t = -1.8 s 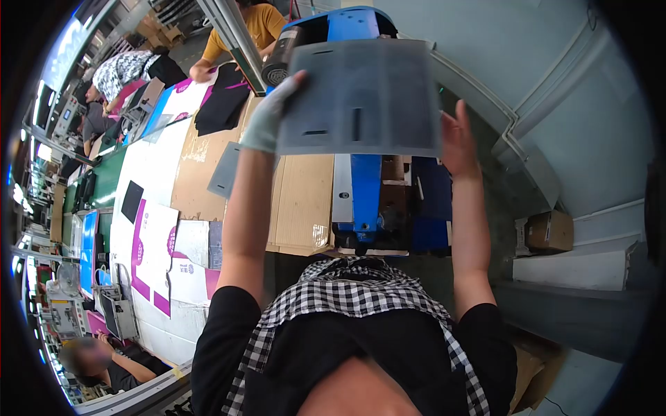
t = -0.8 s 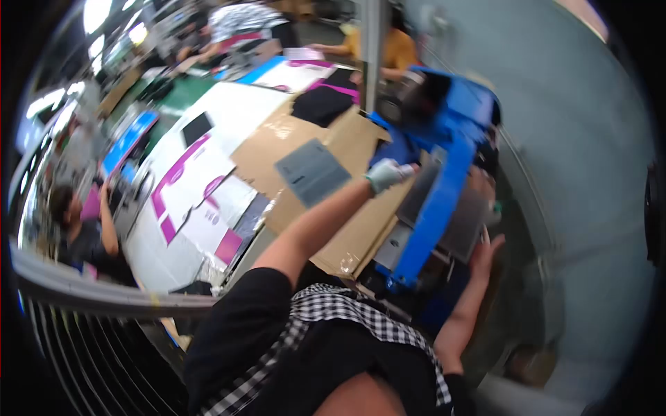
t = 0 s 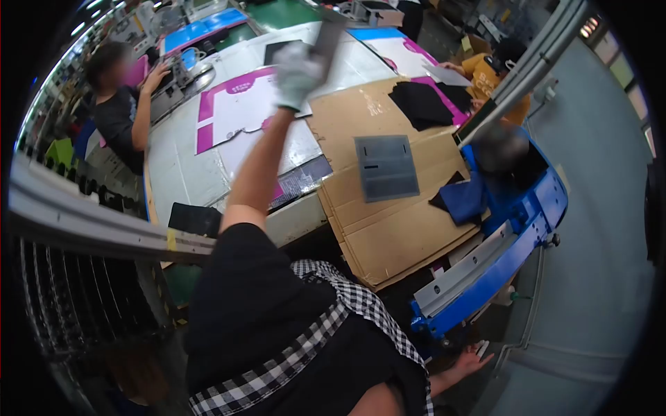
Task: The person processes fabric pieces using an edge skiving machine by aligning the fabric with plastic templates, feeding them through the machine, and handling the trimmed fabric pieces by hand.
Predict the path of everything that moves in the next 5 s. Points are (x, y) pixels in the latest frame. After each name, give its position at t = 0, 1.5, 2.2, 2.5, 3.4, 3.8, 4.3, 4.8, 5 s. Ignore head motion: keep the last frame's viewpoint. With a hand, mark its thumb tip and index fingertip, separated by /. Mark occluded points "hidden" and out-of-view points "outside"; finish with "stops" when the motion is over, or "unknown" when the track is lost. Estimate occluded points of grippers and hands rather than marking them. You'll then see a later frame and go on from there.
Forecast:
translucent slotted plastic template with black fabric: (327, 47) (214, 112) stops
translucent slotted plastic template with black fabric: (386, 166) (528, 261) (496, 309) (482, 295) (512, 246) (527, 312) (496, 306) (475, 258) (465, 236)
left hand: (319, 52)/(310, 50) (524, 219)/(524, 215) (507, 233)/(496, 235) (484, 233)/(468, 233) (523, 196)/(519, 204) (545, 276)/(537, 280) (506, 221)/(500, 229) (479, 221)/(462, 224) (475, 212)/(468, 222)
right hand: (492, 353)/(487, 340) (534, 331)/(528, 311) (510, 339)/(508, 328) (497, 317)/(489, 304) (527, 323)/(520, 302) (539, 356)/(542, 340) (516, 337)/(516, 320) (503, 318)/(492, 306) (491, 339)/(484, 327)

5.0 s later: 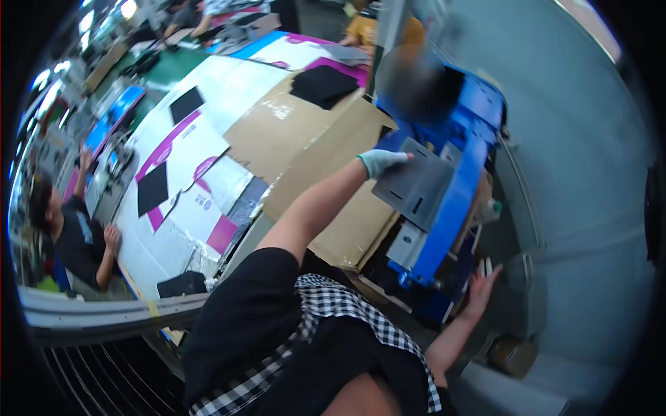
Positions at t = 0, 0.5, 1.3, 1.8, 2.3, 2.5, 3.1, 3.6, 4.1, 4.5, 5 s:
translucent slotted plastic template with black fabric: (416, 184) (258, 41) (236, 62) stops
translucent slotted plastic template with black fabric: hidden hidden hidden hidden hidden hidden hidden (213, 40) (213, 40) (213, 40) (245, 117)
left hand: (413, 157)/(413, 169) (225, 49)/(221, 48) (340, 208)/(338, 217) (347, 231)/(340, 246) (351, 232)/(341, 246) (350, 234)/(338, 246) (349, 232)/(337, 245) (348, 232)/(337, 246) (349, 231)/(339, 245) (348, 231)/(340, 244) (332, 187)/(332, 185)
right hand: (500, 267)/(488, 260) (499, 295)/(489, 291) (449, 240)/(457, 228) (443, 237)/(453, 231) stops

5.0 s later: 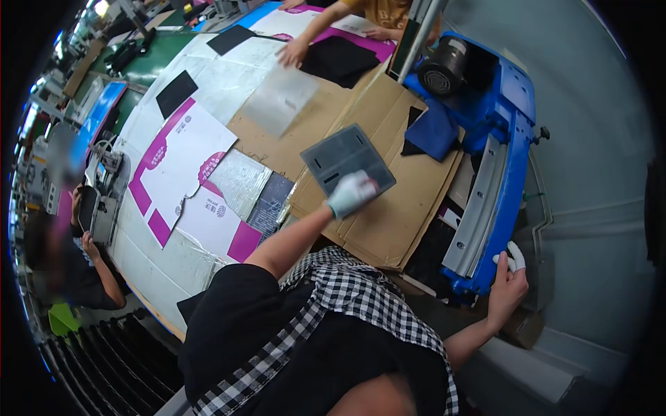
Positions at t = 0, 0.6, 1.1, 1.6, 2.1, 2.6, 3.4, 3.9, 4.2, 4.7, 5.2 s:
translucent slotted plastic template with black fabric: (348, 166) (380, 192) (567, 238) (570, 266) (514, 225) (440, 179) (546, 252) (479, 211) (442, 188) (194, 87) (160, 193)
left hand: (373, 188)/(371, 184) (338, 163)/(343, 148) (558, 189)/(550, 167) (531, 167)/(521, 162) (468, 174)/(451, 183) (407, 132)/(411, 136) (518, 159)/(503, 168) (459, 164)/(436, 169) (434, 162)/(436, 167) (163, 103)/(157, 104) (252, 165)/(250, 167)
right hand: (506, 255)/(512, 245) (556, 281)/(553, 265) (580, 265)/(564, 249) (552, 254)/(546, 242) (517, 233)/(506, 227) (534, 233)/(526, 223) (560, 257)/(554, 241) (526, 232)/(508, 218) (538, 263)/(526, 246) (548, 254)/(536, 238) (515, 260)/(522, 242)

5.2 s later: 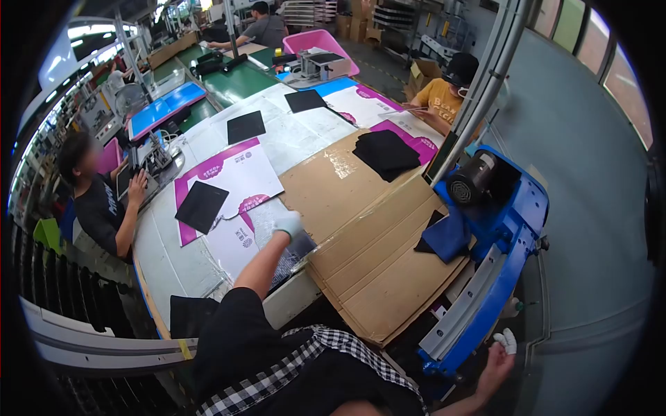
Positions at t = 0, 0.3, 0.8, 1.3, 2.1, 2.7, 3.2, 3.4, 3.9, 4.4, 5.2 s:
left hand: (298, 222)/(294, 223) (368, 260)/(367, 258) (391, 301)/(391, 299) (380, 335)/(379, 331) (380, 328)/(380, 323) (383, 290)/(390, 284) (402, 288)/(409, 287) (395, 295)/(400, 296) (397, 324)/(399, 326) (388, 363)/(387, 362) (397, 368)/(406, 365)
right hand: (497, 345)/(506, 332) (481, 346)/(486, 335) (465, 358)/(470, 344) (465, 364)/(469, 350) (465, 362)/(469, 349) (475, 351)/(482, 339) (483, 349)/(490, 340) (483, 347)/(490, 338) (487, 345)/(493, 339) (505, 368)/(504, 356) (424, 393)/(426, 391)

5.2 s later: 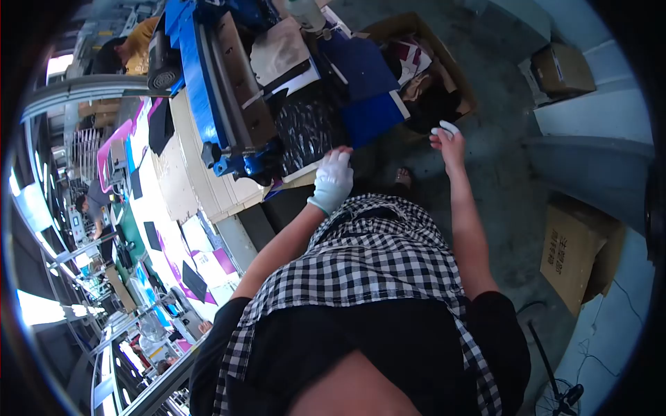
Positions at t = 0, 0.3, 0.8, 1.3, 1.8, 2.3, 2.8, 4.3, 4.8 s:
black fabric scrap: (435, 106) (435, 106) (435, 106) (435, 98) (480, 105) (460, 109) (403, 109) (360, 133) (385, 149)
left hand: (346, 168)/(350, 153) (338, 186)/(345, 174) (341, 193)/(344, 181) (341, 195)/(343, 183) (358, 182)/(358, 170) (449, 102)/(425, 85) (391, 111)/(378, 93) (288, 140)/(273, 120) (327, 179)/(312, 159)
right hand: (439, 130)/(440, 123) (433, 105)/(436, 96) (413, 105)/(409, 89) (412, 98)/(411, 86) (478, 97)/(490, 80) (443, 113)/(471, 89) (390, 129)/(425, 93) (429, 106)/(463, 65) (439, 132)/(473, 84)

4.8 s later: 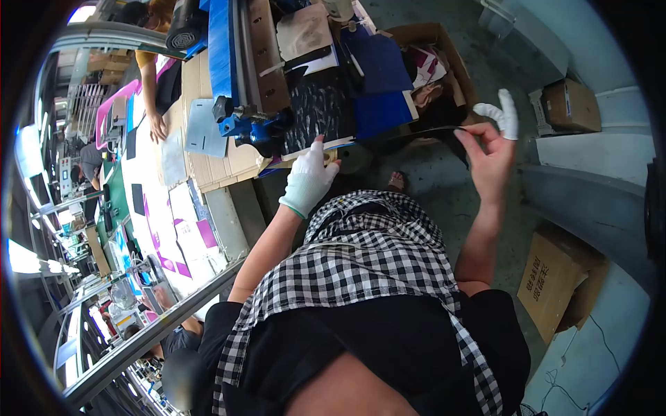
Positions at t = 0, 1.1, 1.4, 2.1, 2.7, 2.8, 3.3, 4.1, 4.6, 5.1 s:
black fabric scrap: (401, 139) (395, 149) (369, 135) (331, 165) (323, 159) (329, 148) (345, 97) (339, 110) (337, 102) (334, 102)
left hand: (334, 161)/(321, 139) (374, 149)/(378, 140) (334, 157)/(333, 149) (269, 212)/(268, 208) (272, 159)/(276, 155) (275, 145)/(276, 139) (277, 130)/(274, 122) (280, 136)/(272, 124) (309, 103)/(299, 82) (295, 113)/(278, 92)
right hand: (460, 130)/(499, 93) (406, 140)/(424, 90) (412, 136)/(417, 103) (392, 173)/(390, 122) (366, 136)/(371, 98) (366, 119)/(373, 86) (371, 60)/(384, 36) (331, 92)/(331, 78) (332, 84)/(342, 64) (340, 93)/(352, 68)

